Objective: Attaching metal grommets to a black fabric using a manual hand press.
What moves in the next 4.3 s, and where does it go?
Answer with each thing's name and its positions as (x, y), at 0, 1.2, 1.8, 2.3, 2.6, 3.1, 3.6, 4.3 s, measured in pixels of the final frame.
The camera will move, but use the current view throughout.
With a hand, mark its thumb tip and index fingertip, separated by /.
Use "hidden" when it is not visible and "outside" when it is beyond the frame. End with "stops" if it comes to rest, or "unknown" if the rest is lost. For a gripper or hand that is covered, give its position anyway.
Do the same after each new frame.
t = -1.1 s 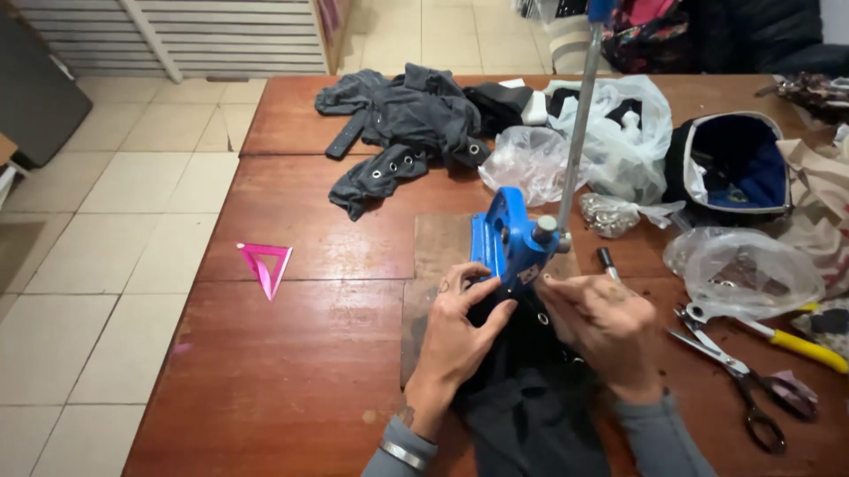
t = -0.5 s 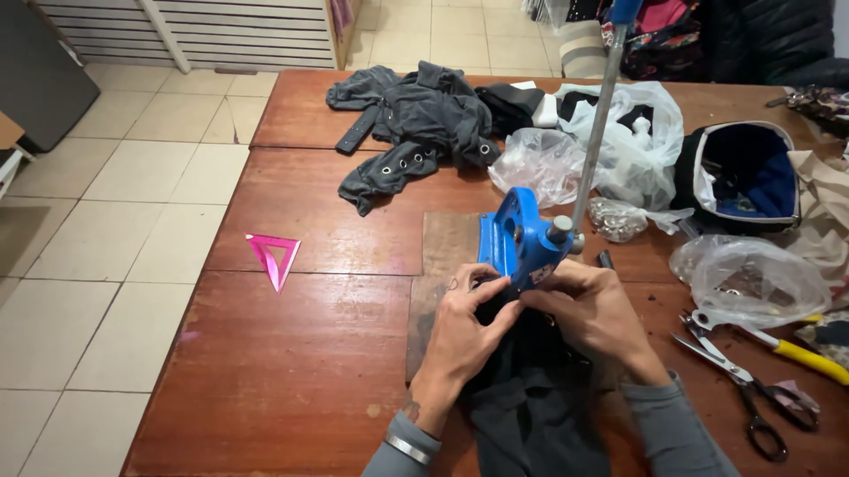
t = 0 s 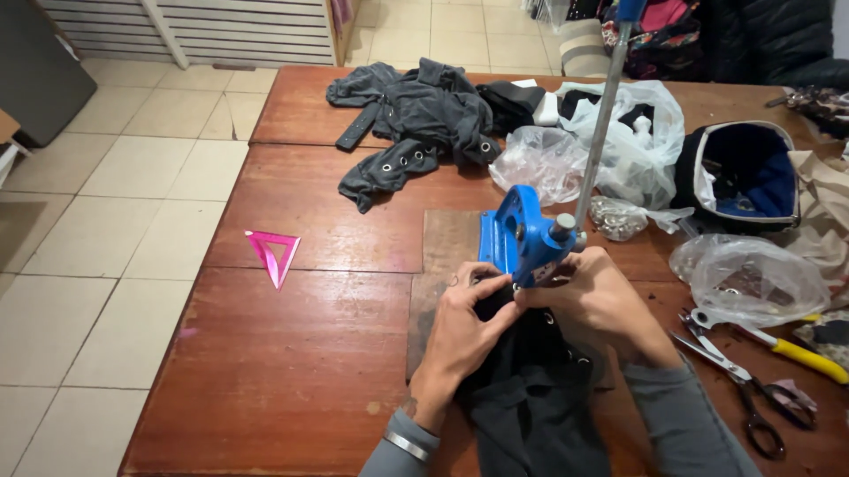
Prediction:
black fabric with grommets: (533, 391) (532, 371) (525, 354) (535, 376) (533, 384) (536, 390) (523, 386) (541, 423)
metal hand press lever with blue grip: (605, 113) hidden hidden (626, 112) (602, 104) stops
left hand: (518, 304)/(510, 277) (521, 301)/(512, 273) (518, 298)/(512, 271) (518, 301)/(509, 272) (520, 302)/(509, 272) (521, 306)/(512, 275) (471, 303)/(459, 278) (524, 344)/(535, 340)

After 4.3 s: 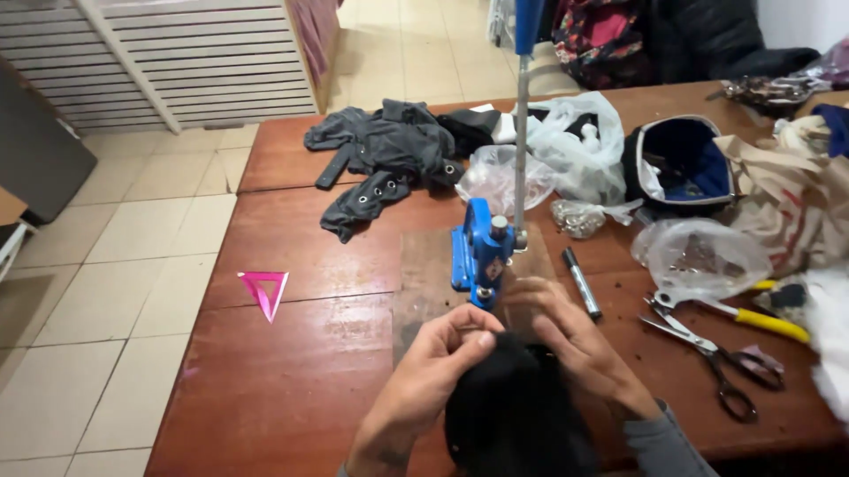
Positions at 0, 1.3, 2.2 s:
black fabric with grommets: (512, 408) (501, 398) (502, 383)
left hand: (487, 339)/(497, 334) (427, 348)/(418, 352) (413, 356)/(410, 348)
right hand: (531, 334)/(511, 312) (548, 309)/(559, 297) (675, 267)/(687, 262)

